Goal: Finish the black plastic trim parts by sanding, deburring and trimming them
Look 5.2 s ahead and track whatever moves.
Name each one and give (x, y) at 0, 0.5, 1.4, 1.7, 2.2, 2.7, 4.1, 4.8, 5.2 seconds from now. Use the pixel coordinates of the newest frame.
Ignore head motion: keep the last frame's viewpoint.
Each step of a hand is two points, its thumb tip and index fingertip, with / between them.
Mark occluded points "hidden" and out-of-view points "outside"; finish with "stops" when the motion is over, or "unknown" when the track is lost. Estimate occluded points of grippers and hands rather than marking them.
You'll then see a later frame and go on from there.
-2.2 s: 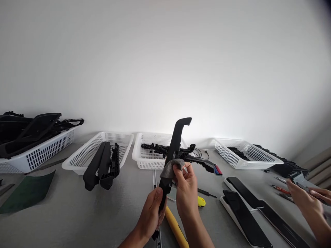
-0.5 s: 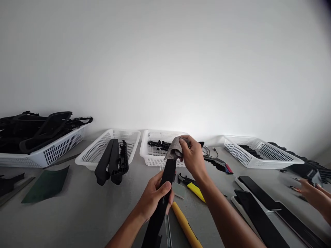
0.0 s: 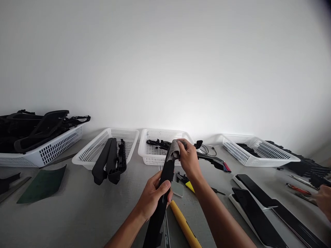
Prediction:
long black plastic trim with angled end: (160, 205) (157, 207) (154, 210) (141, 205) (140, 204) (154, 204) (171, 175) stops
gray sandpaper sheet: (174, 149) (154, 193) (156, 235) (158, 210) (160, 223) stops
black caliper: (185, 180) (185, 180) (185, 180) (185, 180) (185, 180) (198, 176) (187, 170) stops
right hand: (177, 141)/(172, 144) (161, 175)/(155, 170) (156, 236)/(148, 220) (168, 206)/(165, 189) (202, 184)/(198, 178) (203, 177)/(200, 175) (182, 171)/(190, 177) (180, 171)/(192, 178) (180, 172)/(193, 179)

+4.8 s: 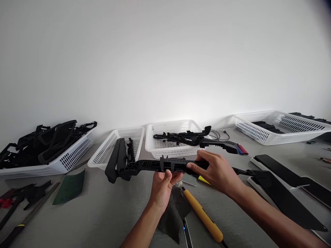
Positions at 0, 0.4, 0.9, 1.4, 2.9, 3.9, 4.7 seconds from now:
long black plastic trim with angled end: (178, 167) (178, 167) (179, 167) (176, 161) (176, 161) (176, 162) (171, 186)
black caliper: (185, 164) (186, 164) (186, 164) (225, 157) (224, 162) (222, 164) (219, 168)
left hand: (173, 169)/(172, 156) (173, 169)/(171, 156) (174, 170)/(172, 157) (154, 159)/(157, 152) (159, 160)/(161, 154) (159, 159)/(161, 154) (159, 160)/(167, 162)
right hand: (188, 162)/(201, 167) (188, 163)/(203, 168) (189, 162)/(202, 166) (225, 157)/(239, 162) (219, 160)/(240, 166) (220, 163)/(241, 167) (226, 170)/(233, 175)

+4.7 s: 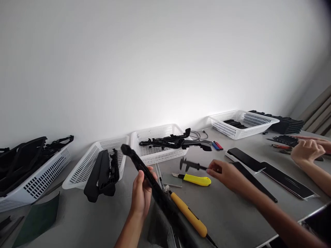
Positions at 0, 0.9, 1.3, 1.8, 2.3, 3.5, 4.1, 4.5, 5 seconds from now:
long black plastic trim with angled end: (158, 193) (187, 197) (176, 137) (170, 140) stops
black caliper: (199, 167) (189, 175) (189, 175) (189, 175) (189, 175) (189, 175) (187, 168) stops
black ribbed plastic trim with pointed tip: (114, 167) (114, 167) (114, 167) (114, 167) (114, 167) (122, 148) (116, 146) (130, 153) (142, 148)
left hand: (143, 169)/(152, 169) (166, 192)/(192, 214) (147, 172)/(165, 175) (113, 179)/(126, 172) (103, 182)/(121, 170) (146, 171)/(148, 175) (150, 172)/(156, 166) (151, 173)/(160, 167) (165, 177)/(162, 172)
right hand: (205, 167)/(212, 171) (191, 158)/(188, 168) (194, 130)/(192, 131) (186, 139)/(183, 135) (199, 141)/(201, 138) (197, 171)/(196, 169) (191, 169)/(191, 168) (192, 168)/(190, 166) (193, 167)/(189, 163)

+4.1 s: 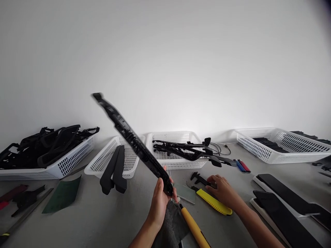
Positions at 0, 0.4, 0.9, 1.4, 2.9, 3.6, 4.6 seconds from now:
black caliper: (207, 183) (207, 182) (207, 184) (208, 182) (204, 170) (203, 172) (201, 172)
black ribbed plastic trim with pointed tip: (136, 143) (147, 153) (158, 150) (163, 155) (177, 155) stops
left hand: (163, 177)/(169, 172) (164, 178)/(173, 174) (178, 186)/(175, 179) (178, 188)/(173, 183) (185, 191)/(182, 185) stops
right hand: (206, 185)/(206, 183) (208, 184)/(205, 180) (209, 183)/(204, 177) (210, 184)/(208, 180) (192, 180)/(184, 177) (196, 185)/(182, 177) (190, 182)/(181, 176)

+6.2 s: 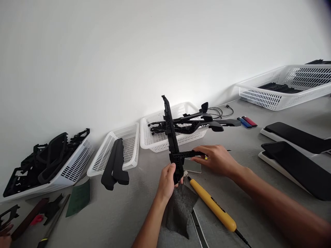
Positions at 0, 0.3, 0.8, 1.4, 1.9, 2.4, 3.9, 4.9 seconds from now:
black caliper: (193, 154) (193, 154) (191, 154) (191, 154) (191, 153) (191, 153) (201, 139) (201, 139)
black ribbed plastic trim with pointed tip: (172, 139) (174, 137) (172, 137) (172, 137) (172, 137) (172, 137) (183, 137) (184, 137)
left hand: (176, 160)/(182, 174) (181, 164)/(181, 173) (182, 164)/(180, 172) (182, 164)/(180, 169) (182, 164)/(180, 169) (182, 164)/(180, 169) (187, 170)/(184, 175) (187, 170)/(185, 176)
right hand: (192, 156)/(193, 154) (193, 156)/(193, 153) (193, 158)/(189, 152) (193, 156)/(187, 149) (193, 156)/(188, 149) (192, 156)/(188, 149) (202, 142)/(199, 133) (202, 143)/(199, 133)

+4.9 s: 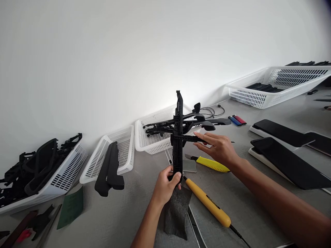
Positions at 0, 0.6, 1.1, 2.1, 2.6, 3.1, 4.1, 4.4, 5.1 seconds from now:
black caliper: (195, 139) (199, 132) (207, 126) (191, 143) (202, 130) (203, 130) (207, 130) stops
black ribbed plastic trim with pointed tip: (178, 138) (179, 137) (187, 140) (177, 157) (174, 166) (180, 169) (180, 173) stops
left hand: (183, 170)/(180, 177) (183, 171)/(181, 177) (184, 176)/(181, 182) (182, 182)/(181, 166) (165, 172)/(177, 165) (179, 172)/(186, 170) (180, 174)/(185, 178) (180, 174)/(183, 179) (179, 174)/(182, 180)
right hand: (196, 143)/(192, 133) (200, 137)/(198, 128) (209, 129)/(207, 121) (193, 146)/(190, 137) (202, 135)/(201, 126) (202, 133)/(200, 125) (205, 132)/(205, 127) stops

